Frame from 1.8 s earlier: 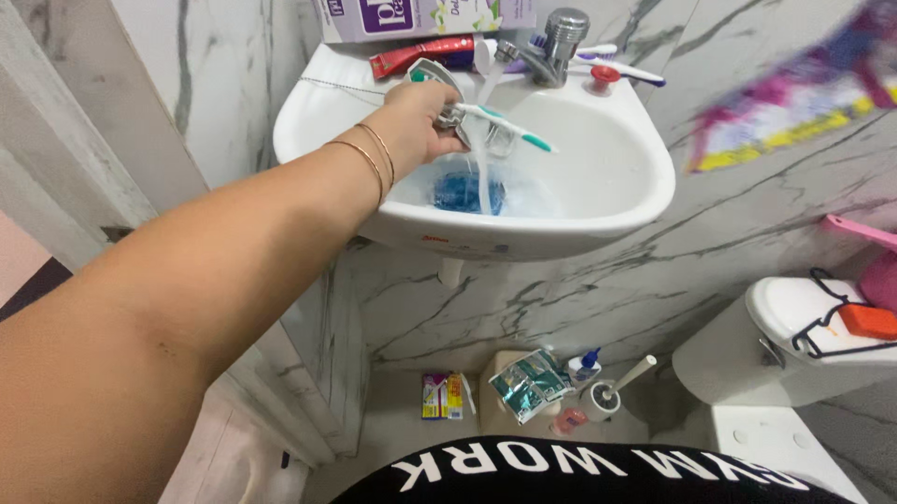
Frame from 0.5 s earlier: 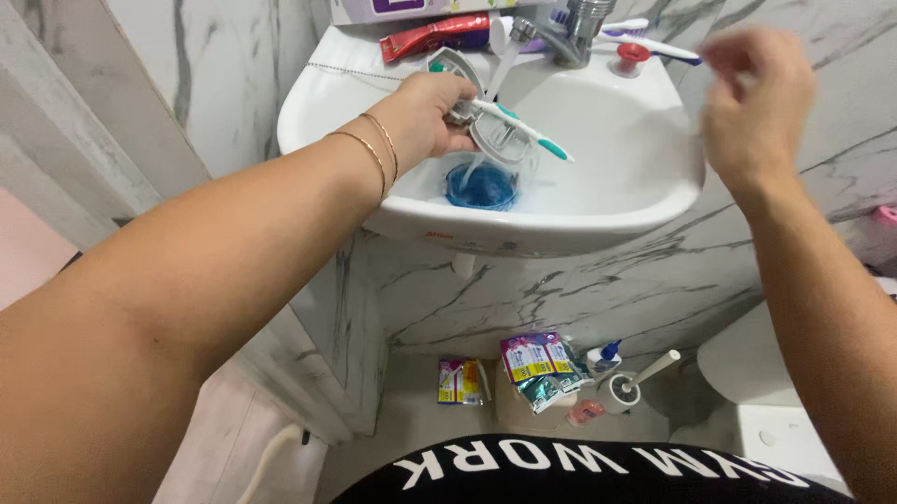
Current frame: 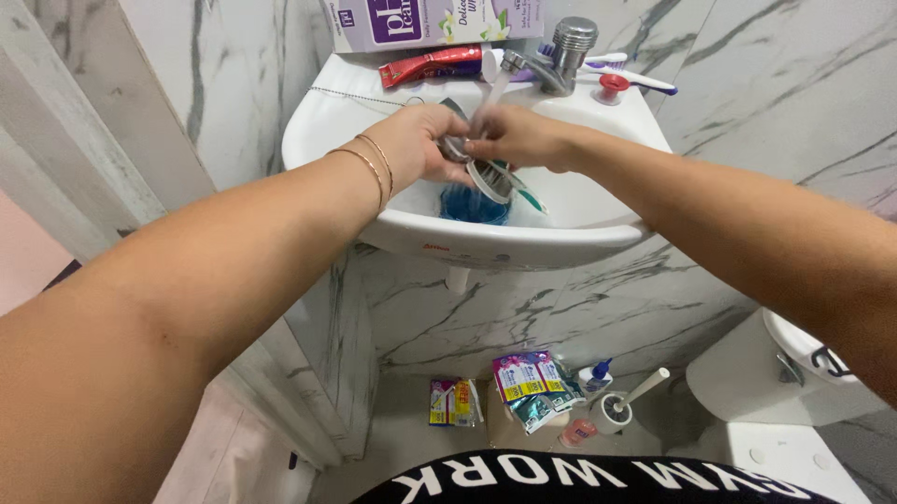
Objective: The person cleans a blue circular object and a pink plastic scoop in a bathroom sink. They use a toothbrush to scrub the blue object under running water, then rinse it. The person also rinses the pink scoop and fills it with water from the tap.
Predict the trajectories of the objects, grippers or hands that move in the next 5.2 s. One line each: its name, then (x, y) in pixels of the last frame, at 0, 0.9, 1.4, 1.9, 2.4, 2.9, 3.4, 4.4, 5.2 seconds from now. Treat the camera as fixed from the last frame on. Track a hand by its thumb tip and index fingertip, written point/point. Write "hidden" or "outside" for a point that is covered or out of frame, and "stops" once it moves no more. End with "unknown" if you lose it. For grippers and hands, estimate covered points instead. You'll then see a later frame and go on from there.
green and white toothbrush: (502, 171) (513, 139) (535, 135) (535, 113) (530, 128) (569, 95) (540, 109) (534, 102) (530, 139)
grey hinged plastic strainer: (474, 154) (469, 114) (471, 118) (456, 93) (465, 99) (480, 122) (493, 116) (504, 128) (480, 134)
left hand: (467, 122)/(476, 131) (468, 114)/(479, 121) (476, 117)/(488, 123) (451, 99)/(463, 100) (456, 104)/(469, 108) (477, 122)/(485, 127) (486, 130)/(503, 129) (496, 136)/(513, 134) (470, 75)/(512, 108)
right hand: (472, 150)/(475, 145) (492, 105)/(485, 113) (503, 99)/(494, 103) (513, 117)/(503, 101) (517, 125)/(506, 111) (543, 94)/(533, 82) (531, 117)/(524, 101) (532, 105)/(522, 90) (506, 111)/(497, 113)

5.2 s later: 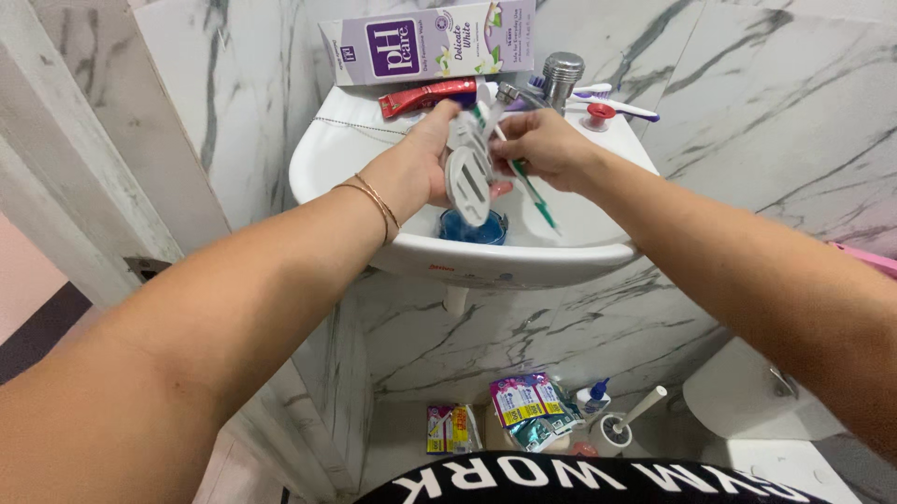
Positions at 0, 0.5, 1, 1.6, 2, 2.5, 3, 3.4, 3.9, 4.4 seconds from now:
green and white toothbrush: (516, 165) (509, 156) (523, 141) (531, 158) (532, 178) (534, 159) (530, 143) (518, 169) (526, 143) (514, 153)
grey hinged plastic strainer: (468, 161) (472, 179) (486, 168) (492, 175) (494, 187) (491, 168) (494, 163) (476, 167) (487, 162) (478, 159)
left hand: (457, 107)/(497, 137) (444, 145)/(456, 139) (453, 150)/(467, 142) (472, 165)/(480, 155) (474, 166)/(479, 155) (471, 162)/(476, 143) (472, 159)/(478, 139) (449, 134)/(465, 133) stops
right hand: (492, 140)/(483, 142) (487, 133)/(475, 139) (507, 149)/(492, 130) (509, 155)/(484, 120) (503, 162)/(477, 129) (504, 149)/(481, 118) (509, 143)/(486, 115) (504, 158)/(480, 131) (500, 151)/(477, 122) (494, 164)/(473, 140)

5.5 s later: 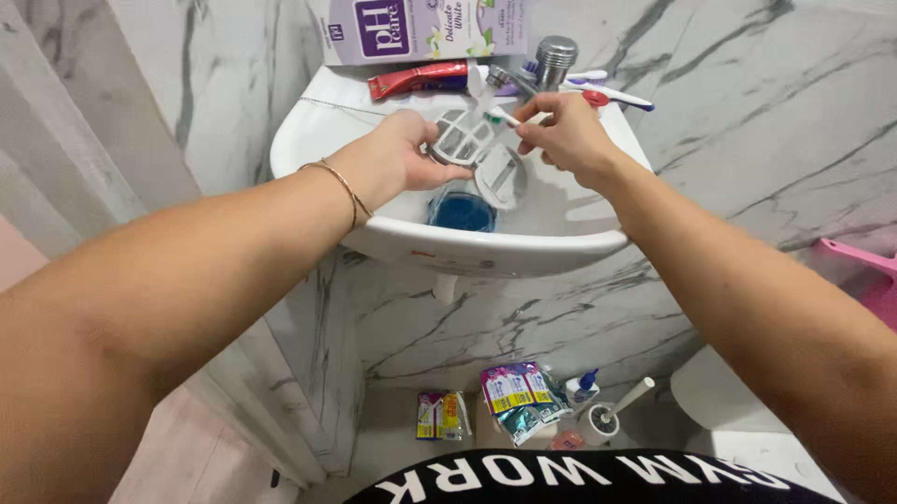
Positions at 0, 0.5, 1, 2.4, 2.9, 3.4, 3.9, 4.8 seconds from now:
green and white toothbrush: (540, 136) (533, 142) (518, 154) (517, 155) (522, 134) (513, 140) (512, 151) (522, 172)
grey hinged plastic strainer: (482, 157) (494, 159) (487, 160) (482, 155) (492, 165) (489, 163) (482, 149) (474, 176)
left hand: (437, 134)/(459, 137) (450, 135)/(472, 140) (446, 135)/(466, 138) (439, 132)/(447, 132) (472, 149)/(474, 122) (469, 148)/(471, 123) (450, 134)/(457, 129) (457, 109)/(475, 133)
right hand: (511, 133)/(504, 134) (509, 141)/(513, 147) (506, 143)/(516, 138) (507, 147)/(518, 144) (502, 134)/(513, 130) (500, 135)/(512, 132) (506, 138)/(517, 137) (490, 155)/(474, 158)

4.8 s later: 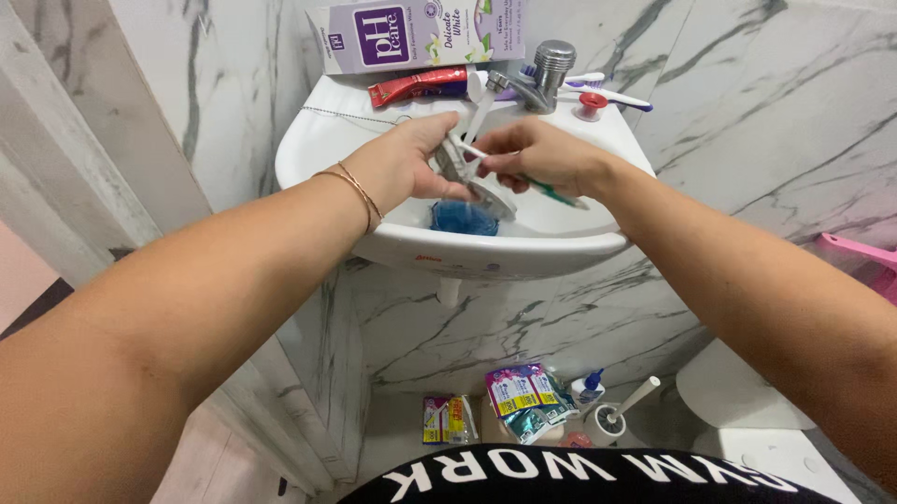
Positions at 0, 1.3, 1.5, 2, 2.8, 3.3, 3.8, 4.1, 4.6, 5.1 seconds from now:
green and white toothbrush: (519, 175) (474, 118) (490, 134) (523, 140) (518, 130) (513, 149) (517, 141) (505, 156) (516, 135) (509, 150)
grey hinged plastic strainer: (471, 179) (475, 184) (477, 178) (489, 171) (492, 165) (487, 165) (490, 165) (472, 159) (464, 154) (466, 169)
left hand: (453, 113)/(471, 137) (436, 140)/(449, 142) (431, 143)/(442, 148) (431, 144)/(450, 147) (437, 147)/(445, 148) (434, 143)/(442, 150) (438, 142)/(447, 150) (429, 132)/(436, 142) (445, 184)/(417, 163) (444, 189)/(417, 172)
right hand: (486, 159)/(471, 161) (473, 123)/(460, 113) (482, 128)/(478, 137) (505, 146)/(510, 140) (510, 137)/(520, 131) (503, 148)/(510, 140) (506, 144)/(515, 138) (507, 152)/(514, 148) (512, 144)/(521, 138) (507, 150)/(517, 144)

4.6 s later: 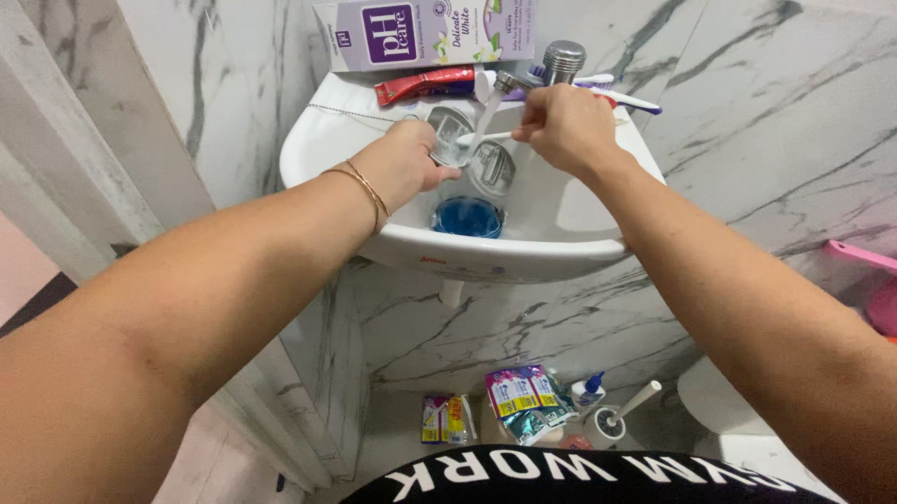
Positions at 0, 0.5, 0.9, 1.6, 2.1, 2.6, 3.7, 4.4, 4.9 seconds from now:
green and white toothbrush: (524, 134) (516, 149) (512, 154) (531, 133) (519, 151) (507, 158) (529, 122) (476, 124) (468, 107)
grey hinged plastic strainer: (471, 153) (473, 167) (490, 166) (503, 159) (478, 154) (479, 157) (490, 156) (483, 183) (474, 174)
left hand: (452, 182)/(424, 161) (450, 187)/(424, 169) (441, 142)/(454, 144) (459, 149)/(477, 153) (456, 139)/(455, 156) (434, 139)/(441, 152) (447, 149)/(450, 151) (457, 156)/(463, 155) (443, 146)/(454, 142)
right hand: (519, 143)/(529, 137) (514, 149)/(525, 143) (509, 151)/(518, 143) (517, 137)/(527, 130) (510, 152)/(521, 147) (504, 154)/(513, 149) (523, 125)/(530, 123) (471, 117)/(464, 127) (469, 120)/(457, 114)

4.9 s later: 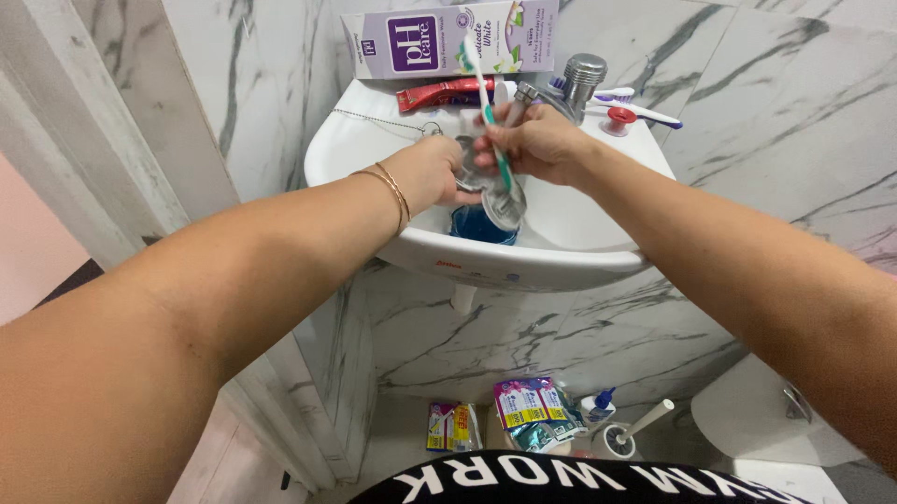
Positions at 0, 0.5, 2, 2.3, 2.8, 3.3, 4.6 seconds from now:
green and white toothbrush: (489, 119) (454, 93) (419, 128) (402, 125) (402, 125) (412, 99) outside
grey hinged plastic strainer: (491, 185) (505, 188) (482, 184) (464, 185) (455, 177) (460, 156) (508, 173)
left hand: (462, 156)/(472, 153) (482, 149)/(496, 147) (465, 139)/(472, 146) (448, 140)/(449, 148) (434, 127)/(437, 127) (413, 104)/(430, 107) (492, 136)/(500, 118)
right hand: (489, 131)/(477, 126) (472, 113)/(459, 106) (493, 134)/(470, 121) (487, 172)/(471, 158) (481, 183)/(469, 138) (487, 198)/(468, 166) outside

